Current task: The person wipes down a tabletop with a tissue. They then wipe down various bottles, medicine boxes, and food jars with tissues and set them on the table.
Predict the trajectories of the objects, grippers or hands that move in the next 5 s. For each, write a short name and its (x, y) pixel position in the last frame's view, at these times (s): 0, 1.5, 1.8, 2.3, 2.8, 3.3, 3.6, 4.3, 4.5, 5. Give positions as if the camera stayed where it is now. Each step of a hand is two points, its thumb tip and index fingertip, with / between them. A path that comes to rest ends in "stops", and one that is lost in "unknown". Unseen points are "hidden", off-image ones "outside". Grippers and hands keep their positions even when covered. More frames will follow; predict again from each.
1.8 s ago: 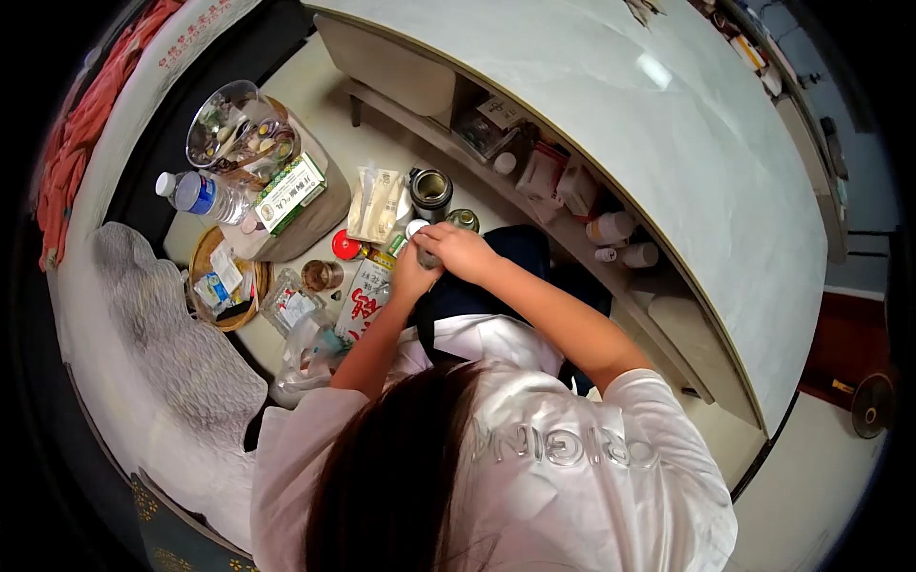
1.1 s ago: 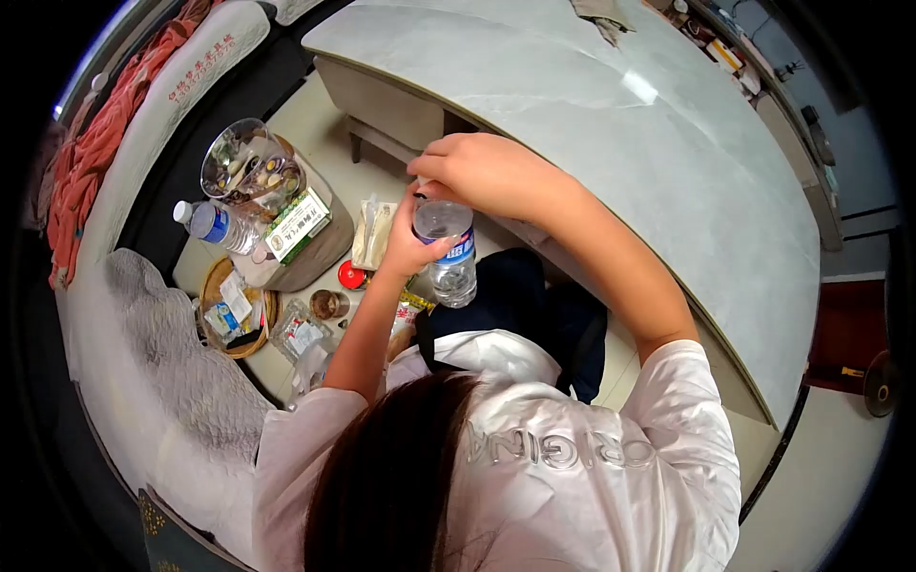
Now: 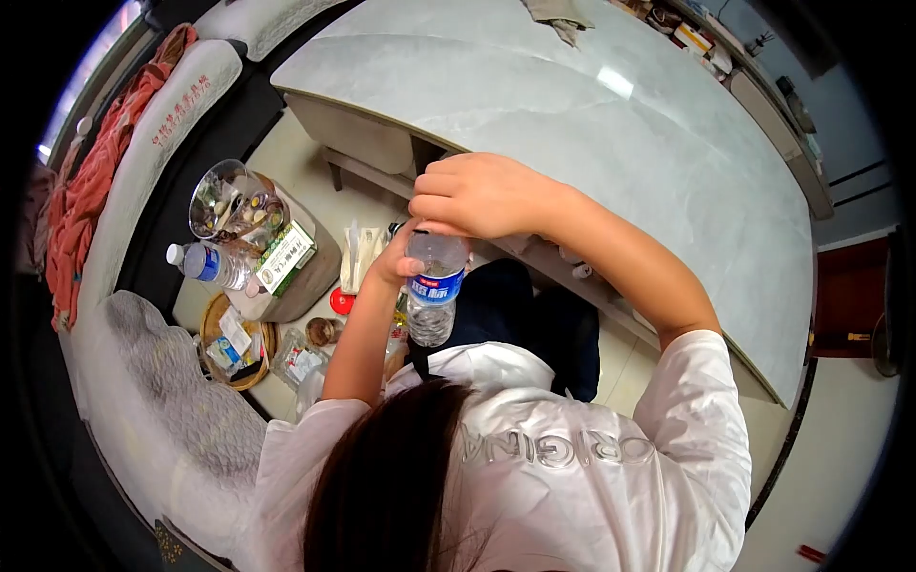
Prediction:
clear water bottle with blue label: (434, 283) (484, 245) (492, 235) (494, 259) (478, 153) (510, 38) (518, 46) (522, 45) (522, 45) (517, 22)
gray wiping cloth: (558, 16) (558, 16) (558, 16) (558, 16) (558, 16) (558, 16) (558, 16) (558, 16) (558, 16) outside
left hand: (415, 271)/(457, 224) (481, 240)/(491, 173) (519, 232)/(495, 177) (506, 245)/(501, 184) (447, 130)/(452, 56) (507, 55)/(491, 18) (448, 95)/(443, 70) (361, 253)/(347, 246) (379, 211)/(352, 189) (541, 50)/(505, 20)
right hand: (423, 228)/(433, 211) (486, 173)/(498, 140) (490, 159)/(517, 167) (494, 182)/(513, 172) (492, 201)/(495, 85) (502, 90)/(514, 35) (509, 92)/(515, 56) (503, 129)/(557, 86) (514, 107)/(545, 62) (564, 17)/outside

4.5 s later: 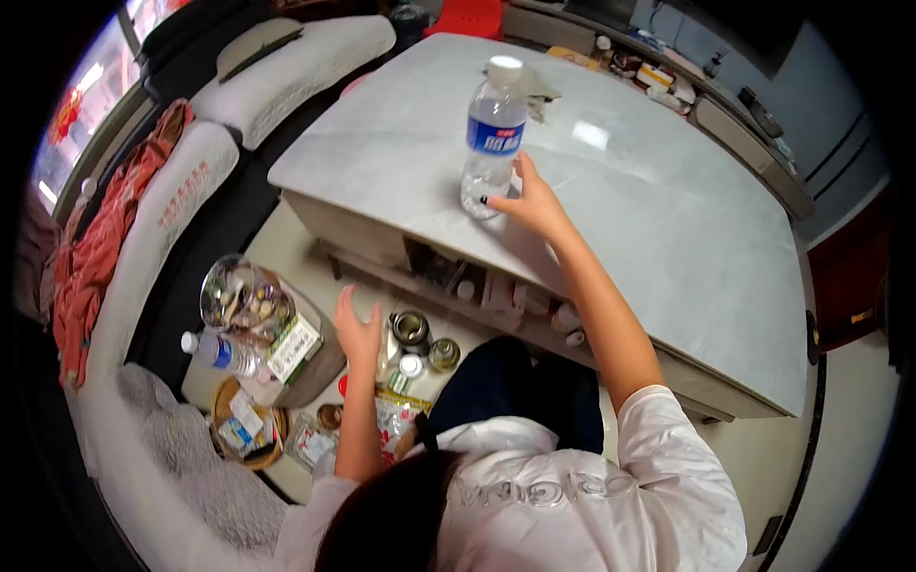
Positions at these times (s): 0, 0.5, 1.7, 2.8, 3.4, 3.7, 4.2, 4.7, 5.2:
clear water bottle with blue label: (494, 140) (488, 115) (495, 121) (524, 130) (526, 107) (569, 102) (540, 121) (533, 99) (550, 83)
gray wiping cloth: (535, 90) (518, 69) (536, 123) (481, 166) (486, 137) (498, 153) (482, 140) (484, 142) (494, 158)
left hand: (380, 306)/(354, 287) (511, 142)/(476, 114) (505, 149)/(468, 108) (471, 155)/(477, 142) (505, 129)/(475, 115) (545, 189)/(505, 146) (518, 147)/(509, 135) (490, 128)/(501, 121) (468, 118)/(466, 115)
right hand: (492, 203)/(516, 152) (530, 94)/(527, 71) (531, 73)/(516, 68) (512, 122)/(530, 83) (511, 111)/(545, 80) (548, 97)/(587, 86) (529, 96)/(553, 78) (525, 71)/(561, 57) (520, 83)/(569, 62)

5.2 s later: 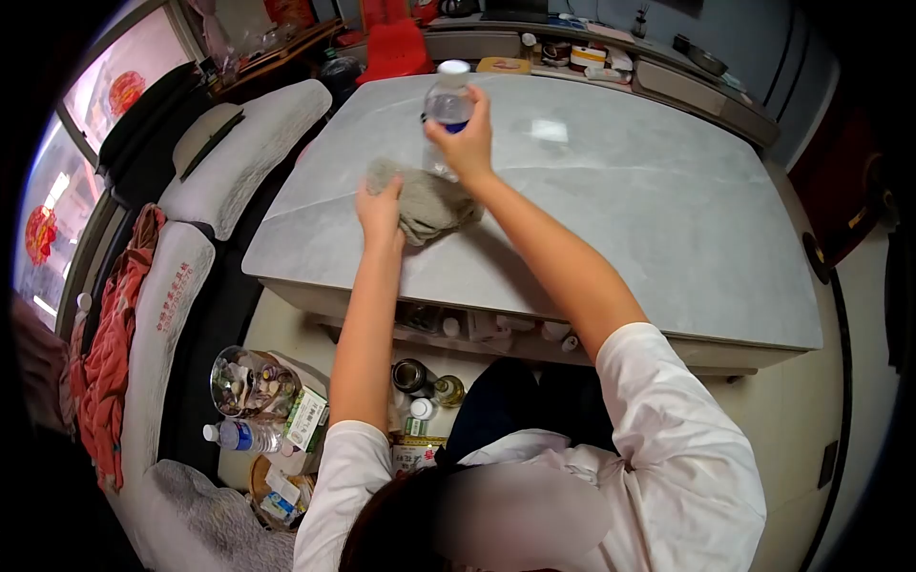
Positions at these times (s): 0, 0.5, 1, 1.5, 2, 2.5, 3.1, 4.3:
clear water bottle with blue label: (449, 117) (486, 139) (484, 145) (410, 180) (342, 161) (390, 119) stops
gray wiping cloth: (426, 203) (431, 186) (421, 168) (375, 192) (392, 169) (446, 135) (458, 143) (458, 143)
black thermos: (414, 378) (414, 378) (414, 378) (414, 378) (414, 378) (414, 378) (414, 378) (373, 360)
left hand: (393, 173)/(392, 169) (428, 174)/(423, 148) (413, 185)/(412, 143) (397, 269)/(355, 236) (372, 195)/(343, 180) (415, 153)/(381, 134) (357, 356)/(336, 343) (384, 360)/(339, 359)
right hand: (425, 126)/(465, 87) (476, 127)/(488, 86) (479, 145)/(495, 97) (402, 204)/(416, 160) (415, 182)/(401, 156) (468, 146)/(460, 125) (432, 270)/(430, 225) (488, 316)/(490, 265)

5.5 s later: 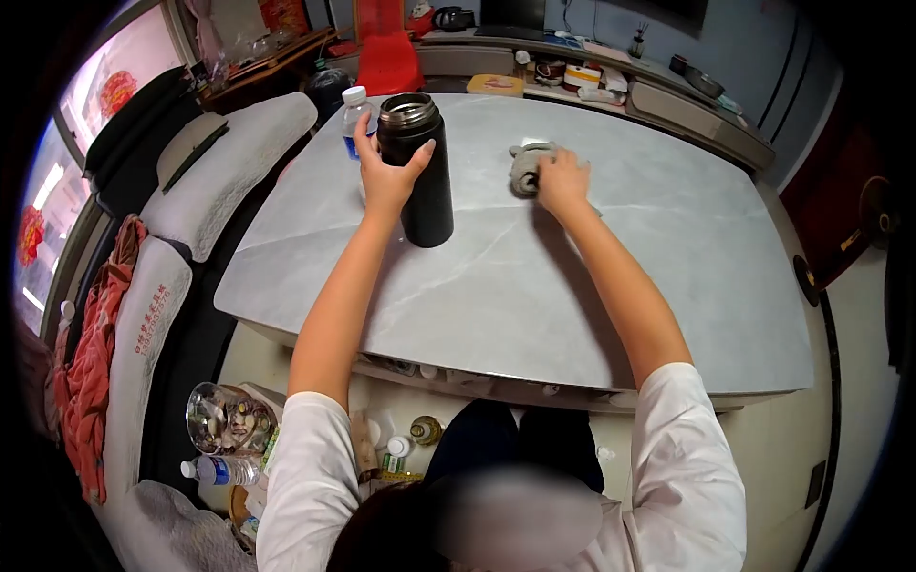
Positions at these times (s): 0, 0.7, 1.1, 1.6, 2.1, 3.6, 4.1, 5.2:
clear water bottle with blue label: (359, 137) (367, 153) (381, 145) stops
black thermos: (418, 169) (429, 145) stops
glass bottle of yellow liquid: (425, 429) (425, 429) (425, 429) (425, 429) (425, 429) (431, 374) (476, 308) (509, 151)
left hand: (431, 146)/(371, 114) (382, 181)/(349, 163) (393, 180)/(371, 158) (353, 296)/(328, 267) (347, 313)/(349, 295) (441, 448)/(393, 396) (472, 422)/(448, 335) (504, 219)/(475, 177)
right hand: (533, 183)/(538, 158) (428, 173)/(452, 130) (429, 167)/(443, 123) (448, 262)/(461, 202) (429, 443)/(420, 404) (404, 402)/(396, 378) (535, 244)/(451, 240) (510, 52)/(520, 56)

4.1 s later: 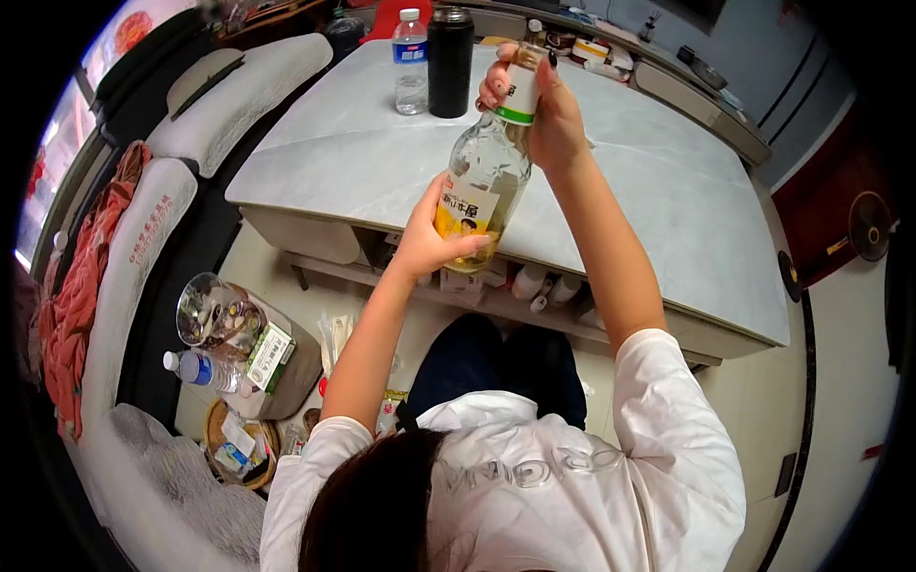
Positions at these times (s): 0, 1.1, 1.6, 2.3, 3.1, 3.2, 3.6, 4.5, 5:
glass bottle of yellow liquid: (488, 174) (523, 74) (503, 74) (499, 67) (488, 67) stops
left hand: (486, 243)/(469, 175) (513, 123)/(493, 86) (498, 130)/(493, 107) (501, 131)/(494, 107) (499, 136)/(493, 116) (495, 138)/(491, 119) (465, 176)/(461, 152) (311, 382)/(297, 365) (305, 407)/(288, 396)
right hand: (552, 61)/(499, 58) outside/(540, 3) (503, 9)/(513, 11) (494, 4)/(494, 13) (501, 36)/(522, 28) (504, 68)/(525, 56) (486, 186)/(484, 157) (368, 316)/(350, 285) (326, 372)/(302, 343)

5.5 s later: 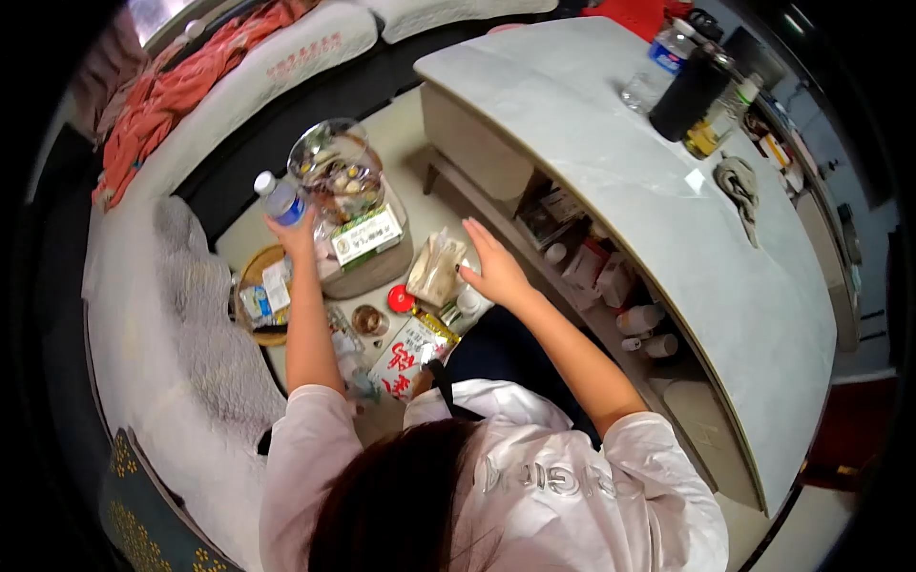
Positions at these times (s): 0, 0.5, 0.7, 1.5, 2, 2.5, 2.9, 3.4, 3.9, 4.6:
clear water bottle with blue label: (286, 204) (293, 197) (380, 134) (621, 57) (633, 47) stops
green and white medicine box: (366, 236) (366, 236) (366, 236) (366, 236) (366, 236) (366, 236) (366, 236) (366, 236) (376, 230) (401, 239)
left hand: (310, 209)/(266, 216) (323, 198)/(274, 201) (402, 154)/(351, 133) (622, 80)/(600, 48) (624, 65)/(614, 50) (610, 84)/(600, 46) (576, 135)/(581, 111) (535, 219)/(532, 189) (387, 258)/(357, 223) (410, 268)/(389, 239)
right hand: (464, 270)/(469, 222) (545, 262)/(557, 206) (592, 241)/(610, 190) (658, 171)/(676, 145) (647, 171)/(664, 145) (645, 172)/(663, 145) (643, 182)/(647, 151) (623, 190)/(629, 162) (538, 275)/(541, 239) (517, 286)/(524, 251)

